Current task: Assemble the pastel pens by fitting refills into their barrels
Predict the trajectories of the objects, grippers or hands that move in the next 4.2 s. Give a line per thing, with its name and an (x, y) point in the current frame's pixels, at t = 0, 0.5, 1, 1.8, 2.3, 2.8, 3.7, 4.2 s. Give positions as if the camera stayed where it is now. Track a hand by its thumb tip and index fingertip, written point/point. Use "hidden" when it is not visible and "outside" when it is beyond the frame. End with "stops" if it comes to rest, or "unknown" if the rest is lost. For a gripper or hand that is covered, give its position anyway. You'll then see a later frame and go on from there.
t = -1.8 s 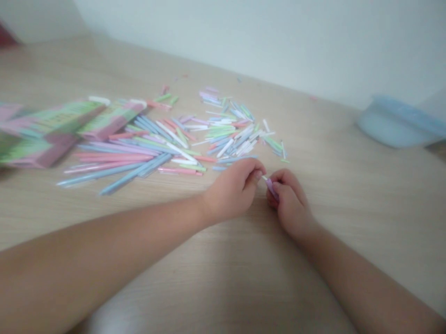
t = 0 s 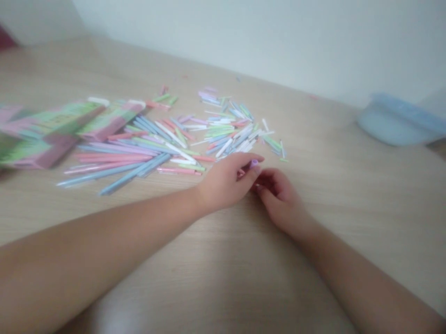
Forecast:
purple pen barrel: (254, 166) (254, 181) (268, 180) (266, 182) (262, 172) (258, 168) (253, 165) (255, 164)
left hand: (259, 168)/(263, 161) (257, 182)/(264, 154) (258, 195)/(268, 162) (254, 194)/(264, 184) (260, 177)/(265, 173) (256, 162)/(254, 163) (241, 149)/(244, 160) (260, 170)/(261, 166)
right hand: (257, 186)/(254, 176) (263, 188)/(257, 175) (277, 178)/(278, 175) (274, 179)/(276, 171) (268, 172)/(269, 173) (270, 175)/(267, 172) (265, 179)/(266, 173) (267, 176)/(269, 173)

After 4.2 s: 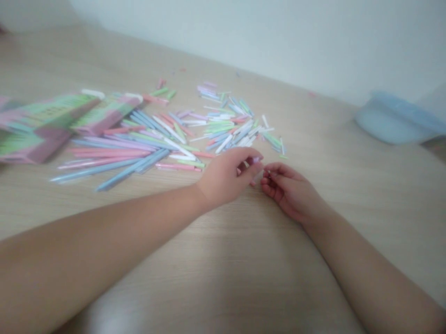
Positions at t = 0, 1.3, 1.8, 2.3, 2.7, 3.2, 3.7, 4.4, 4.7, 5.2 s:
purple pen barrel: (255, 161) (262, 173) (260, 177) (258, 171) (252, 168) (234, 198) (238, 198) (238, 200) (237, 188) (239, 191)
thin white refill: hidden hidden hidden hidden hidden hidden (270, 180) (260, 177) (262, 184) (261, 209)
left hand: (260, 166)/(260, 162) (260, 172)/(260, 161) (259, 170)/(260, 163) (257, 162)/(250, 154) (247, 155)/(250, 161) (237, 187)/(245, 188) (243, 186)/(248, 187) (244, 185)/(248, 186) (235, 175)/(241, 177) (235, 177)/(239, 181)
right hand: (266, 173)/(268, 169) (266, 177)/(270, 175) (264, 176)/(268, 173) (264, 171)/(266, 171) (262, 172)/(261, 172) (259, 173)/(255, 170) (257, 177)/(252, 179) (262, 178)/(253, 171) (264, 186)/(256, 177) (264, 216)/(252, 203)

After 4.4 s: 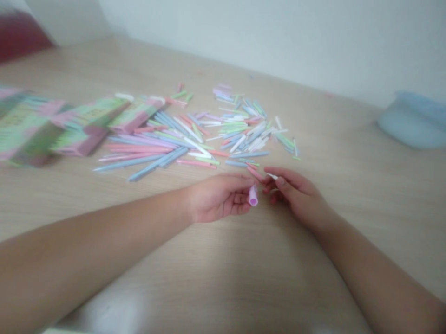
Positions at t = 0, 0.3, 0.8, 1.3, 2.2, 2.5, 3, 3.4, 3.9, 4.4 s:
purple pen barrel: (253, 195) (252, 184) (254, 187) (255, 188) (243, 165) (242, 166) (247, 164) stops
thin white refill: (272, 176) (275, 183) (275, 204) (276, 203) (270, 192) (265, 191) (261, 192) stops
white pen barrel: hidden hidden hidden hidden hidden hidden hidden hidden (247, 157) (252, 167)
left hand: (258, 183)/(261, 184) (249, 173)/(255, 175) (248, 175)/(252, 179) (250, 175)/(252, 179) (239, 185)/(244, 172) (239, 184)/(244, 174) (241, 153)/(237, 152) (245, 149)/(241, 146) (237, 161)/(237, 162) (236, 169)/(242, 166)
right hand: (275, 178)/(265, 171) (277, 184)/(269, 176) (277, 211)/(266, 199) (280, 211)/(270, 199) (270, 195)/(266, 189) (265, 194)/(260, 191) (260, 195)/(256, 191) stops

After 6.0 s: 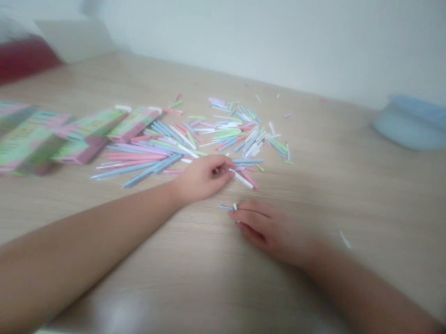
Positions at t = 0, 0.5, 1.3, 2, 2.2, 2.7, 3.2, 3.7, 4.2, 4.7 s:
thin white refill: (235, 207) (249, 200) (248, 203) (249, 203) (248, 205) (247, 207) (249, 203) hidden hidden hidden
white pen barrel: (242, 179) (238, 178) (235, 181) (237, 186) (237, 187) (237, 190) (239, 190) (242, 189) (252, 187) (243, 192)
left hand: (232, 175)/(234, 171) (229, 168)/(231, 167) (227, 164)/(229, 169) (230, 170)/(232, 176) (230, 171)/(232, 177) (230, 175)/(234, 179) (230, 175)/(233, 180) (231, 176)/(233, 181) (224, 184)/(238, 184) (243, 201)/(253, 189)
right hand: (241, 226)/(230, 219) (252, 205)/(243, 200) (253, 208)/(241, 204) (250, 209)/(242, 193) (249, 211)/(241, 194) (248, 215)/(241, 198) (250, 210)/(251, 204) (251, 207)/(250, 195) (264, 190)/(267, 184) (255, 198)/(256, 196)

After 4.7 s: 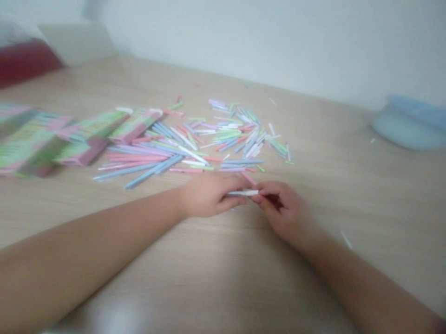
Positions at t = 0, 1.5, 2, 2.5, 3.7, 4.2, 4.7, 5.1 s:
purple pen barrel: (233, 170) (233, 170) (233, 170) (233, 170) (233, 170) (233, 170) (229, 166) (225, 163)
white pen barrel: (244, 193) (243, 203) hidden hidden (245, 208) (244, 207) (243, 197) (242, 197)
pink pen barrel: (249, 179) (249, 179) (249, 179) (249, 179) (249, 179) (250, 210) (243, 195) (237, 183)
bunch of green and pink pen parts: (177, 107) (177, 107) (182, 107) hidden (236, 144) (238, 144) (238, 144) hidden
left hand: (244, 202)/(254, 190) (250, 213)/(238, 206) unknown
right hand: (256, 199)/(257, 196) (199, 124)/(196, 118) (176, 105)/(179, 101) (176, 111)/(174, 109) (237, 143)/(228, 140) (252, 226)/(250, 178) (247, 200)/(239, 169) (236, 168)/(233, 154)

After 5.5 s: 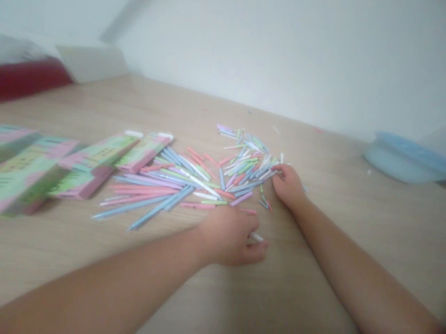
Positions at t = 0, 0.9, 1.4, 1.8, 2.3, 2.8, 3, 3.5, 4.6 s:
white pen barrel: (256, 238) (255, 236) (254, 237) (255, 237) (255, 238) (255, 238) (256, 238) (255, 235) (252, 214)
left hand: (264, 245)/(245, 240) (262, 245)/(244, 241) (262, 245)/(244, 241) (262, 246)/(245, 241) (263, 245)/(244, 242) (265, 245)/(246, 239) (266, 246)/(246, 238) (265, 244)/(245, 239) (251, 219)/(250, 222)
right hand: (275, 174)/(268, 169) (269, 183)/(260, 180) (273, 182)/(266, 181) (269, 184)/(265, 186) (268, 176)/(265, 177) (246, 200)/(239, 193) (245, 201)/(238, 194) (249, 196)/(244, 190) (260, 200)/(253, 196)

